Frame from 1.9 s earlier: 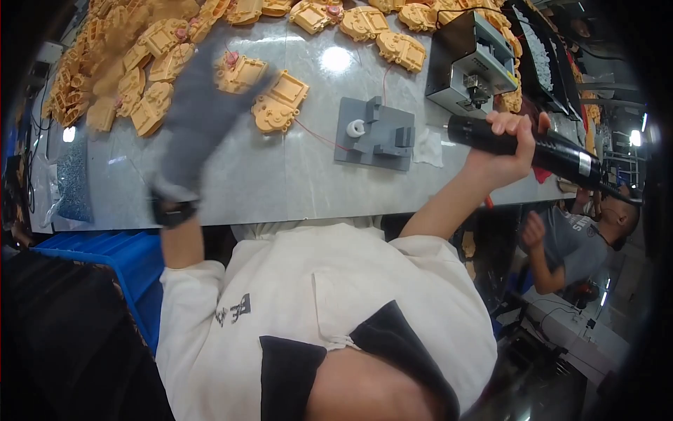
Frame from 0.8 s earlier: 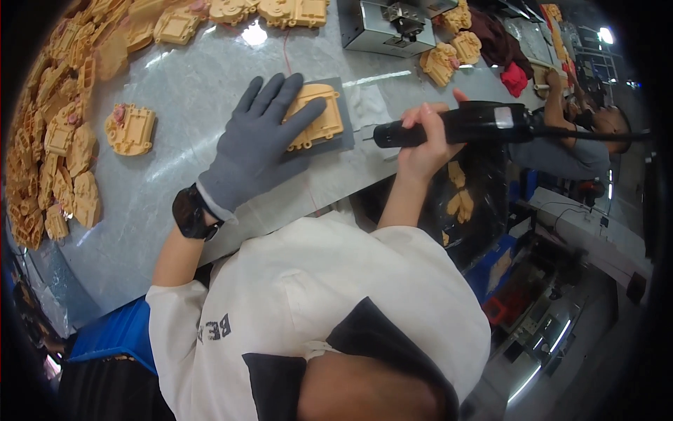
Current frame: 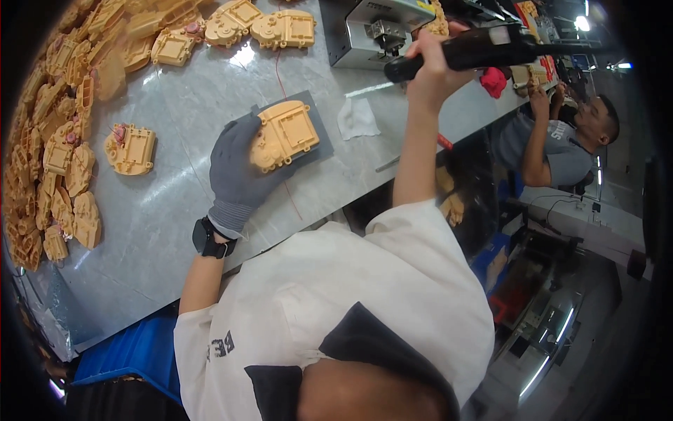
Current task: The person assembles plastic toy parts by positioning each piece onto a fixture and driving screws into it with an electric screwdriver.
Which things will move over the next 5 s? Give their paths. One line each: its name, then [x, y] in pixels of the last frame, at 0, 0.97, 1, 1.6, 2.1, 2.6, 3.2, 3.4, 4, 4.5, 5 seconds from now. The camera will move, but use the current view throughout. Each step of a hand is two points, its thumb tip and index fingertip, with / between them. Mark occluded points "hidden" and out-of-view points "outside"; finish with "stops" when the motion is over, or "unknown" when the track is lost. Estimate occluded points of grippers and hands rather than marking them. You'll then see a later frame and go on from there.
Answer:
black electric screwdriver: [463, 54] [428, 140] [429, 138] [411, 115] [378, 119] [382, 124] [380, 125] [377, 125] [408, 132] [399, 131] [400, 124]
left hand: [288, 163]/[257, 115] [287, 166]/[265, 116] [289, 167]/[267, 116] [288, 168]/[267, 116] [285, 175]/[272, 162] [284, 171]/[271, 159] [282, 174]/[274, 161] [283, 175]/[275, 161] [290, 169]/[264, 124] stops
right hand: [424, 30]/[443, 28] [362, 121]/[426, 66] [363, 119]/[427, 63] [341, 104]/[387, 54] [315, 117]/[353, 45] [326, 121]/[364, 44] [325, 116]/[370, 51] [324, 118]/[369, 51] [345, 108]/[404, 67] [324, 115]/[374, 71] [328, 117]/[370, 75]

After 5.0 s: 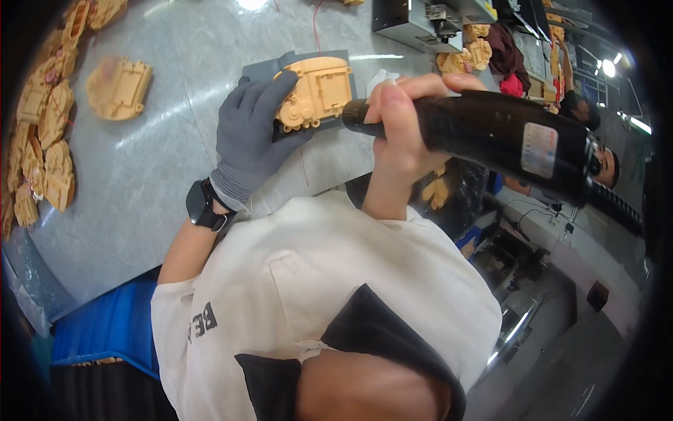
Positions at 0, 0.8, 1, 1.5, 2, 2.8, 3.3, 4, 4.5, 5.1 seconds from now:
black electric screwdriver: [468, 126] [491, 154] [475, 175] [442, 128] [540, 118] [503, 72] [450, 16] [439, 18] [517, 150] [504, 148]
left hand: [305, 129]/[296, 75] [305, 130]/[296, 72] [311, 126]/[303, 66] [309, 127]/[302, 67] [305, 125]/[292, 71] [314, 122]/[293, 58] [313, 127]/[295, 62] [321, 139]/[301, 58] unknown
right hand: [387, 90]/[453, 66] [449, 117]/[517, 90] [384, 140]/[480, 96] [334, 102]/[402, 62] [506, 79]/[502, 79] [391, 26]/[410, 24] outside/[334, 26] [348, 3]/outside [530, 139]/[534, 131] [503, 128]/[524, 107]

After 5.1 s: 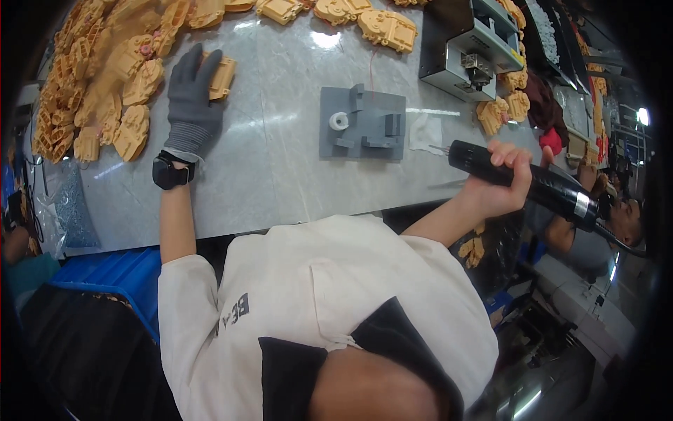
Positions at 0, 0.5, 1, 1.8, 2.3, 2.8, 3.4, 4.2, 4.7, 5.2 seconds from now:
black electric screwdriver: [523, 179] [494, 154] [492, 159] [494, 173] [482, 299] [486, 304] [534, 80] [480, 140] [480, 145] [471, 122]
yellow plastic toy gearbox: [213, 77] [325, 113] [380, 111] [368, 136] [382, 139] [362, 128] [356, 120] stops
left hand: [215, 94]/[220, 53] [274, 103]/[291, 89] [373, 96]/[362, 74] [347, 113]/[350, 101] [373, 126]/[374, 79] [368, 150]/[383, 100] [351, 150]/[340, 94] [355, 150]/[349, 94] [356, 149]/[352, 93] [351, 151]/[348, 95]
right hand: [520, 157]/[542, 139] [463, 125]/[489, 119] [465, 132]/[489, 123] [473, 148]/[504, 133] [495, 333]/[515, 355] [513, 342]/[524, 352] [526, 46]/[539, 50] [418, 118]/[462, 83] [426, 120]/[472, 91] [400, 106]/[443, 84]

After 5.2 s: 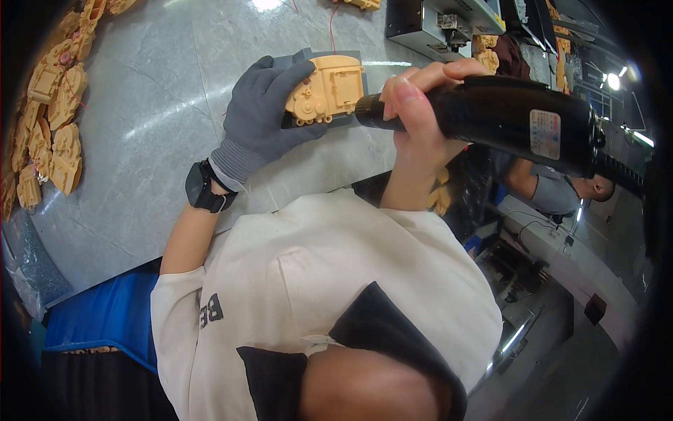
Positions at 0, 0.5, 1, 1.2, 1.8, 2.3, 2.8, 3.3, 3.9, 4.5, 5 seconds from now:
black electric screwdriver: [478, 111] [546, 119] [527, 82] [505, 165] [460, 141] [451, 134] [539, 49] [516, 130] [463, 14] [443, 5] [434, 20]
left hand: [317, 127]/[312, 64] [321, 129]/[312, 69] [320, 126]/[314, 66] [319, 130]/[321, 73] [322, 128]/[325, 70] [321, 126]/[324, 69] [316, 125]/[320, 69] [322, 123]/[310, 54] [324, 126]/[316, 60] [321, 124]/[316, 61] [331, 120]/[308, 50]
right hand: [393, 85]/[446, 61] [528, 80]/[551, 77] [507, 49]/[529, 49] [468, 142]/[532, 97] [374, 109]/[441, 69] [342, 110]/[393, 77] [528, 28]/[539, 34] [468, 85]/[517, 53] outside outside outside/[374, 9]

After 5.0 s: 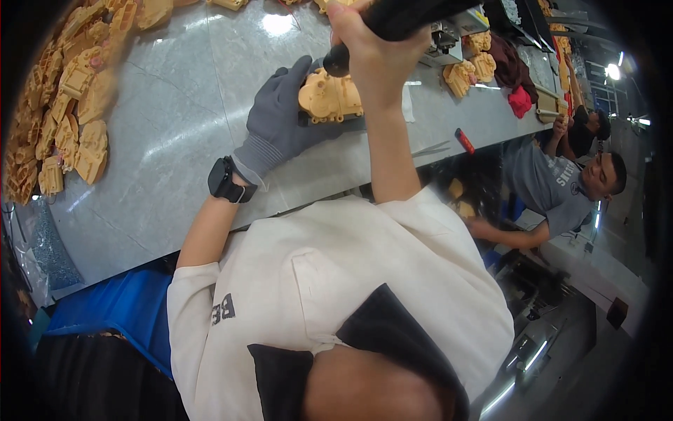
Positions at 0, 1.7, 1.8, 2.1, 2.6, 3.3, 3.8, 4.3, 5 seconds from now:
black electric screwdriver: [405, 15] [433, 295] [436, 292] [418, 281] [414, 284] [492, 183] [490, 163] [485, 145] [471, 135]
yellow plastic toy gearbox: [332, 95] [322, 143] [324, 141] [323, 141] [308, 162] hidden hidden hidden hidden
yellow plastic toy gearbox: [91, 151] [91, 151] [91, 151] [91, 151] [91, 151] [91, 151] [88, 145] [186, 121] [232, 102]
left hand: [335, 123]/[311, 59] [322, 155]/[290, 125] [325, 154]/[294, 124] [327, 155]/[294, 125] [317, 178]/[280, 143] unknown
right hand: [335, 7]/[354, 13] [438, 344]/[523, 335] [435, 346]/[520, 340] [426, 336]/[515, 327] [433, 348]/[505, 343] [524, 187]/[561, 145] [507, 155]/[538, 113] [463, 120]/[496, 93] [444, 116]/[475, 90]

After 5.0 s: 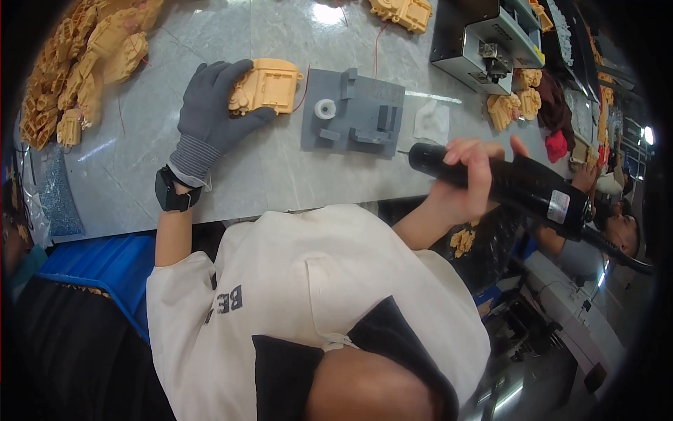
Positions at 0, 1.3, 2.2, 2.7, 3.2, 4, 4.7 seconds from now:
black electric screwdriver: [503, 181] [504, 172] [502, 171] [538, 179] [566, 186] [565, 120] [509, 137]
yellow plastic toy gearbox: [264, 87] [368, 109] [332, 109] [370, 111] [367, 109] [365, 95] [366, 94]
left hand: [262, 114]/[248, 66] [365, 142]/[391, 85] [311, 149]/[352, 92] [348, 132]/[386, 84] [349, 152]/[372, 81] [351, 122]/[348, 54] [358, 126]/[355, 66]
right hand: [480, 154]/[518, 132] [479, 143]/[506, 123] [485, 144]/[511, 132] unknown

